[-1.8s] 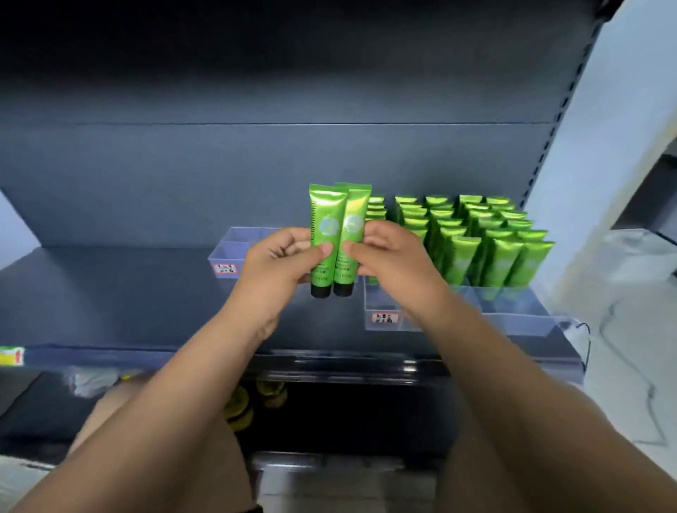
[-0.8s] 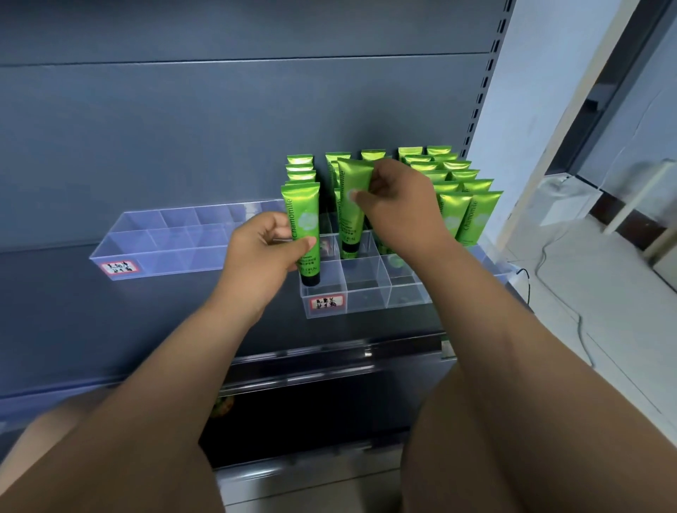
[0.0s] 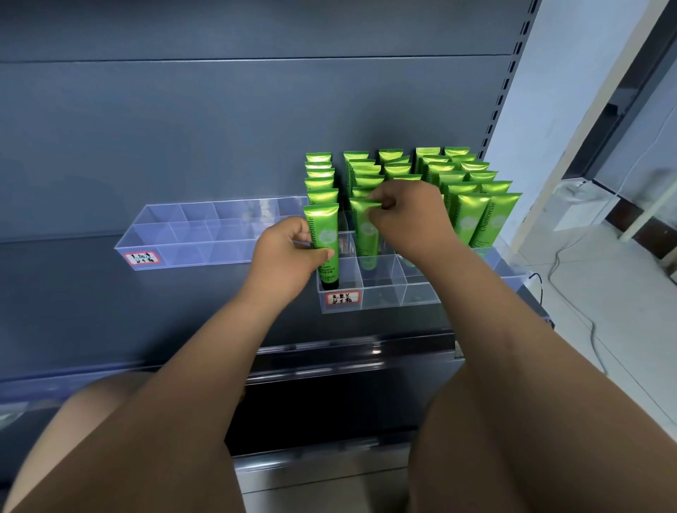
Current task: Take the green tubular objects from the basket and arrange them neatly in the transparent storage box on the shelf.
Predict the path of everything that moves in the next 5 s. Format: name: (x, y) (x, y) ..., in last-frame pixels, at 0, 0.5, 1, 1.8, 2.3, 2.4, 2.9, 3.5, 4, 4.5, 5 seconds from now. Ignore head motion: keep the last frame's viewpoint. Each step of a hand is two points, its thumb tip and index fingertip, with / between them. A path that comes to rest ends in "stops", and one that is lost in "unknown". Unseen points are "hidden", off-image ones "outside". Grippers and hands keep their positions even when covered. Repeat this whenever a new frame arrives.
left hand: (330, 254)/(313, 253) (329, 260)/(312, 251) (329, 259)/(309, 250) (327, 253)/(307, 246) (313, 238)/(303, 228) (295, 236)/(276, 216) outside outside outside outside outside
right hand: (374, 207)/(369, 196) (385, 204)/(366, 193) (388, 203)/(369, 195) (396, 210)/(366, 188) (360, 200)/(346, 180) (321, 213)/(322, 190) outside outside outside outside outside

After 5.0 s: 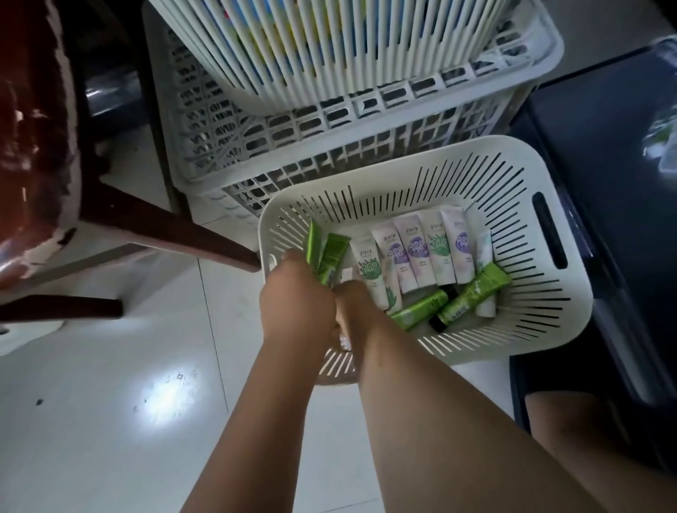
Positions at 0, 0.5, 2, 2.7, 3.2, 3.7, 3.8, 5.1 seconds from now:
left hand: (304, 288)/(305, 274) (310, 264)/(301, 243) unknown
right hand: (323, 303)/(320, 309) (316, 281)/(323, 288) unknown

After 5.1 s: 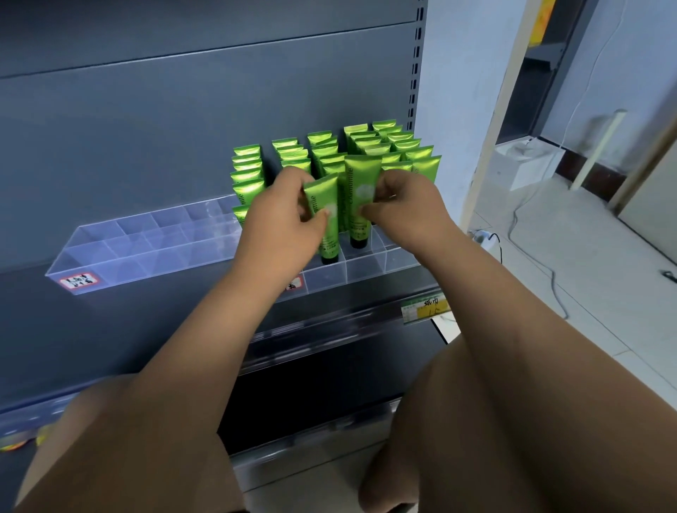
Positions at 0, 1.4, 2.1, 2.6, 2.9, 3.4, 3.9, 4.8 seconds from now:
green tube with black cap: (325, 218) (316, 230) (316, 230) (316, 229) (317, 228) (311, 234) stops
green tube with black cap: (361, 200) (358, 216) (358, 218) (358, 217) (359, 217) (353, 213) stops
left hand: (328, 210)/(317, 185) (310, 220)/(304, 187) (293, 213)/(306, 194) (295, 213)/(302, 193) (300, 212)/(302, 191) (304, 207)/(273, 175) outside outside
right hand: (361, 211)/(380, 206) (367, 212)/(379, 222) (374, 195)/(375, 201) (379, 195)/(376, 199) (387, 197)/(370, 198) (344, 210)/(347, 210) outside outside

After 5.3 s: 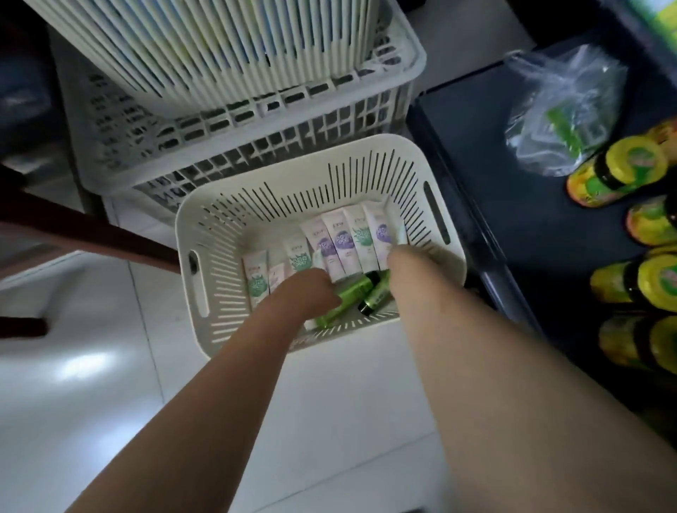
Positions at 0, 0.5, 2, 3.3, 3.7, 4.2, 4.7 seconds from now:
green tube with black cap: (346, 299) (353, 286) outside hidden hidden hidden hidden

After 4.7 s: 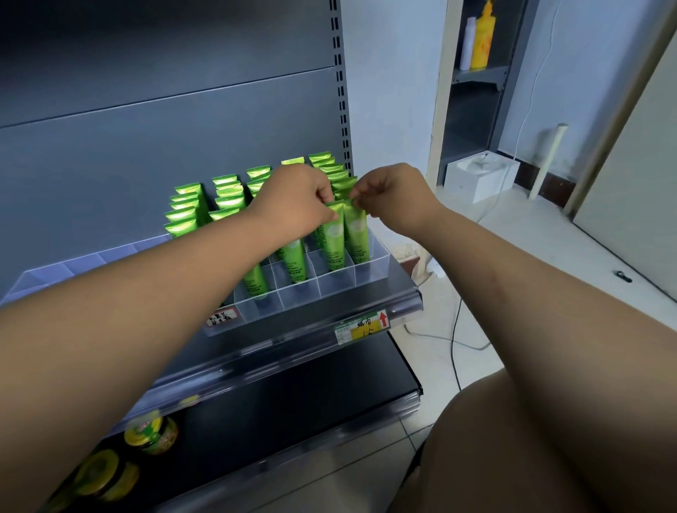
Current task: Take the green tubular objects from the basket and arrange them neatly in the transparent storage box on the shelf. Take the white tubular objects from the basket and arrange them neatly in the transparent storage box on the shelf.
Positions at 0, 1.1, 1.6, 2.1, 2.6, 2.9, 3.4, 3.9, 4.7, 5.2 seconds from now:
green tube with black cap: (332, 237) (326, 234) (319, 250) (319, 250) hidden hidden hidden hidden hidden hidden
green tube with black cap: (357, 232) (359, 228) (343, 233) (322, 240) hidden hidden hidden hidden hidden hidden
left hand: (335, 213)/(327, 206) (320, 212)/(320, 210) (293, 208)/(279, 191) outside unknown
right hand: (361, 201)/(352, 198) (374, 197)/(357, 191) (309, 203)/(315, 194) (34, 322)/(57, 267) unknown

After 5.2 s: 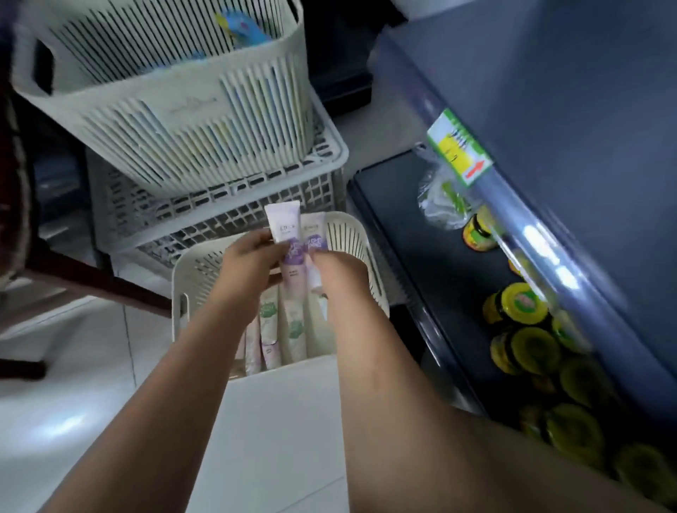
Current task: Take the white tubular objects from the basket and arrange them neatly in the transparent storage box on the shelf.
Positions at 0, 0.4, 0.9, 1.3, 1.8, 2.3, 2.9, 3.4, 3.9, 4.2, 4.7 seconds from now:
white tube with purple label: (289, 249) (416, 95) hidden hidden outside outside outside outside outside outside hidden
white tube with purple label: (314, 245) (491, 62) hidden hidden outside outside outside outside outside outside hidden
left hand: (289, 249)/(291, 241) (410, 91)/(428, 77) unknown
right hand: (310, 252)/(312, 265) (468, 98)/(467, 94) unknown

